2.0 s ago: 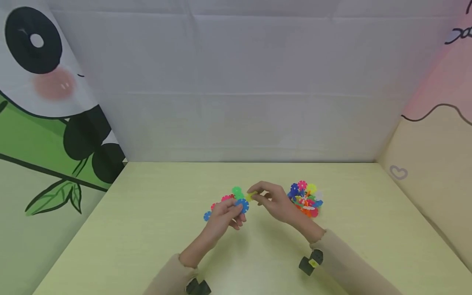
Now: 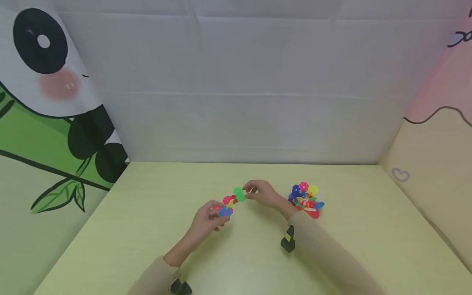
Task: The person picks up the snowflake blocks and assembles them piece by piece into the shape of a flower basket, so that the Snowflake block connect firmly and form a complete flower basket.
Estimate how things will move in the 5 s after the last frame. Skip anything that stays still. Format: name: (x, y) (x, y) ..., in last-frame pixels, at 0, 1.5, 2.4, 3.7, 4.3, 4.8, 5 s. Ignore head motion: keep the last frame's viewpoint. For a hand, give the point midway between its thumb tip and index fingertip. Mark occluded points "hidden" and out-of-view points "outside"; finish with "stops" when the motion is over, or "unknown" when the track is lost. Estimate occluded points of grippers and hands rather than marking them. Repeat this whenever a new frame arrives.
blue snowflake block: (225, 212) (237, 210) (237, 214) (229, 215) (224, 220) (228, 218) (233, 215)
yellow snowflake block: (230, 204) (242, 200) (243, 206) (231, 208) (226, 212) (231, 210) (234, 207)
green snowflake block: (240, 197) (248, 190) (248, 198) (234, 200) (228, 204) (233, 201) (237, 198)
green snowflake block: (237, 191) (237, 191) (237, 191) (237, 191) (238, 191) (244, 192) (247, 190)
left hand: (221, 211) (232, 209) (234, 213) (226, 216) (220, 220) (224, 217) (228, 214)

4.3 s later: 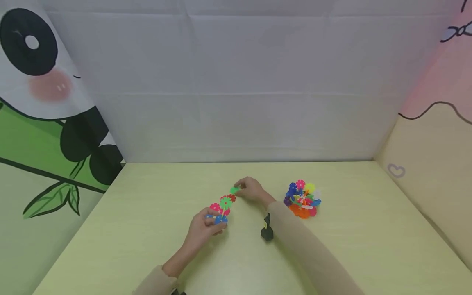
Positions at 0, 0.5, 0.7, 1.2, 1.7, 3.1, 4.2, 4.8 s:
blue snowflake block: (221, 220) (225, 218) (230, 215) (233, 214) (231, 213) (229, 220) (229, 220) (217, 222)
yellow snowflake block: (223, 212) (228, 209) (231, 207) (236, 205) (236, 206) (232, 210) (231, 210) (219, 213)
green snowflake block: (225, 203) (230, 200) (234, 198) (239, 197) (239, 198) (237, 202) (234, 201) (220, 204)
green snowflake block: (235, 190) (241, 191) (244, 189) (249, 193) (250, 193) (240, 198) (234, 197) (221, 200)
left hand: (217, 220) (221, 217) (225, 214) (229, 214) (228, 212) (228, 200) (226, 201) (214, 202)
right hand: (228, 190) (234, 191) (237, 189) (241, 194) (242, 194) (237, 199) (234, 196) (227, 192)

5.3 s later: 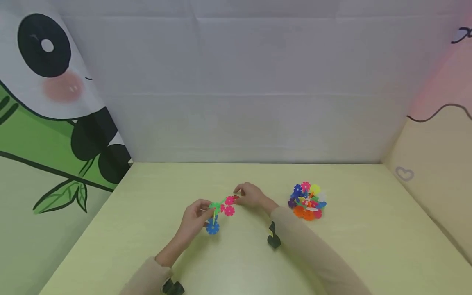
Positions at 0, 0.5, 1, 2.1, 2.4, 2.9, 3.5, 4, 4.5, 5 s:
blue snowflake block: (212, 227) (220, 228) (232, 225) (232, 231) (229, 230) (202, 230) (206, 231) (219, 230) (227, 233) (248, 245)
yellow snowflake block: (214, 218) (220, 218) (233, 216) (235, 222) (231, 221) (202, 222) (205, 222) (218, 221) (226, 223) (245, 238)
green snowflake block: (215, 209) (221, 209) (234, 207) (238, 213) (233, 212) (202, 213) (205, 212) (217, 212) (226, 212) (243, 229)
green snowflake block: (217, 205) (222, 205) (238, 200) (243, 209) (237, 207) (204, 207) (208, 207) (220, 206) (229, 208) (241, 224)
red snowflake block: (235, 198) (245, 196) (253, 193) (252, 204) (246, 201) (212, 199) (217, 199) (229, 197) (239, 198) (238, 215)
pink snowflake block: (229, 211) (229, 211) (229, 211) (229, 211) (229, 211) (229, 211) (232, 210) (243, 197) (249, 197) (239, 204)
left hand: (208, 208) (214, 206) (226, 205) (231, 211) (225, 210) (194, 210) (198, 210) (211, 209) (218, 211) (231, 204)
right hand: (228, 198) (238, 195) (245, 191) (244, 203) (237, 198) (226, 207) (225, 211) (237, 198) (243, 198) (237, 205)

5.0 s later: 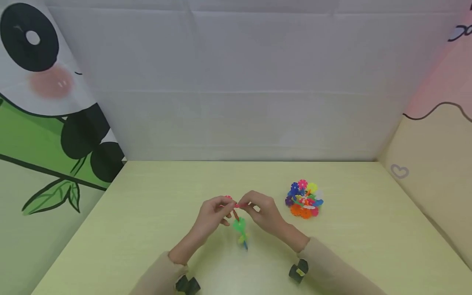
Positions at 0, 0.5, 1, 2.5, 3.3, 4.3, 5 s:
blue snowflake block: (246, 244) (263, 238) (263, 238) (243, 224) (232, 227) (235, 232) (236, 222)
yellow snowflake block: (243, 238) (258, 229) (257, 229) (243, 218) (234, 221) (235, 227) (234, 227)
green snowflake block: (240, 229) (252, 225) (251, 225) (243, 211) (237, 214) (237, 222) (231, 219)
green snowflake block: (239, 223) (246, 221) (245, 221) (236, 205) (233, 206) (231, 211) (233, 211)
red snowflake block: (235, 215) (238, 219) (239, 219) (231, 198) (230, 197) (230, 202) (234, 198)
pink snowflake block: (237, 205) (254, 195) (262, 195) (259, 207) (257, 208) (256, 209) (257, 205)
left hand: (228, 204) (226, 213) (233, 219) (225, 199) (225, 196) (233, 195) (233, 202)
right hand: (234, 205) (248, 195) (256, 196) (252, 206) stops

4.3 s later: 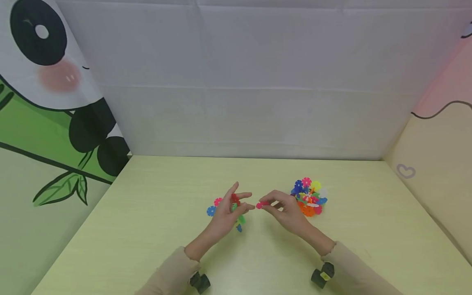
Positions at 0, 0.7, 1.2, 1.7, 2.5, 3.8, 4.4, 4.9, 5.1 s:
blue snowflake block: (239, 228) (240, 218) (242, 231) (245, 239) (242, 240) (205, 235) (214, 236) (232, 241) (237, 240)
yellow snowflake block: (239, 223) (238, 223) (238, 223) (241, 229) (239, 230) (201, 227) (210, 228) (228, 231) (234, 231)
green snowflake block: (241, 218) (235, 215) (234, 215) (237, 218) (236, 218) (196, 217) (206, 218) (225, 219) (230, 219)
green snowflake block: (235, 207) (237, 208) (238, 208) (241, 209) (240, 209) (200, 208) (210, 209) (229, 211) (235, 210)
red snowflake block: (235, 198) (239, 195) (241, 198) (245, 200) (246, 200) (205, 200) (215, 199) (235, 202) (241, 201)
pink snowflake block: (260, 206) (261, 202) (258, 198) (255, 195) (254, 196) (214, 195) (224, 195) (246, 197) (250, 198)
pink snowflake block: (231, 196) (231, 196) (231, 196) (231, 196) (231, 196) (231, 196) (240, 200) (259, 194) (259, 195)
left hand: (237, 192) (238, 198) (237, 198) (239, 197) (240, 197) (198, 197) (209, 197) (229, 198) (234, 198)
right hand: (254, 204) (255, 202) (251, 198) (249, 196) (248, 197) (224, 194) (233, 200) (253, 193) (253, 194)

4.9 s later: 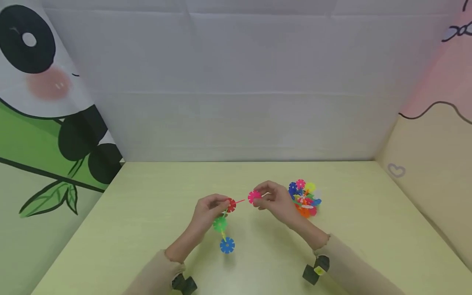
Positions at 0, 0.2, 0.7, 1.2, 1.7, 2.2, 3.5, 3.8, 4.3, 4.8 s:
blue snowflake block: (227, 245) (232, 244) (231, 241) (208, 234) (179, 236) (178, 237) (227, 237) (227, 239) (229, 240) (231, 247)
yellow snowflake block: (223, 235) (229, 235) (229, 232) (204, 225) (176, 228) (174, 229) (222, 227) (222, 229) (224, 230) (227, 236)
green snowflake block: (220, 224) (225, 223) (228, 222) (201, 216) (171, 218) (170, 219) (219, 217) (218, 218) (221, 220) (221, 223)
green snowflake block: (223, 215) (229, 213) (231, 213) (205, 207) (175, 209) (174, 210) (222, 208) (223, 208) (224, 210) (226, 214)
red snowflake block: (230, 206) (235, 204) (237, 204) (211, 198) (180, 200) (179, 201) (227, 198) (228, 199) (230, 200) (231, 205)
pink snowflake block: (240, 201) (245, 201) (246, 201) (219, 194) (187, 196) (186, 197) (235, 194) (236, 195) (238, 196) (239, 199)
pink snowflake block: (254, 197) (254, 198) (255, 200) (226, 191) (196, 191) (194, 193) (244, 191) (244, 191) (246, 192) (247, 196)
pink snowflake block: (214, 207) (214, 207) (214, 207) (214, 207) (214, 207) (216, 207) (255, 194) (256, 195) (256, 194) (258, 199)
left hand: (223, 202) (228, 202) (232, 201) (204, 194) (173, 196) (171, 198) (220, 196) (221, 196) (223, 197) (232, 195)
right hand: (247, 196) (248, 197) (248, 198) (236, 193) (212, 203) (210, 207) (249, 196) (248, 197) (249, 196) (249, 202)

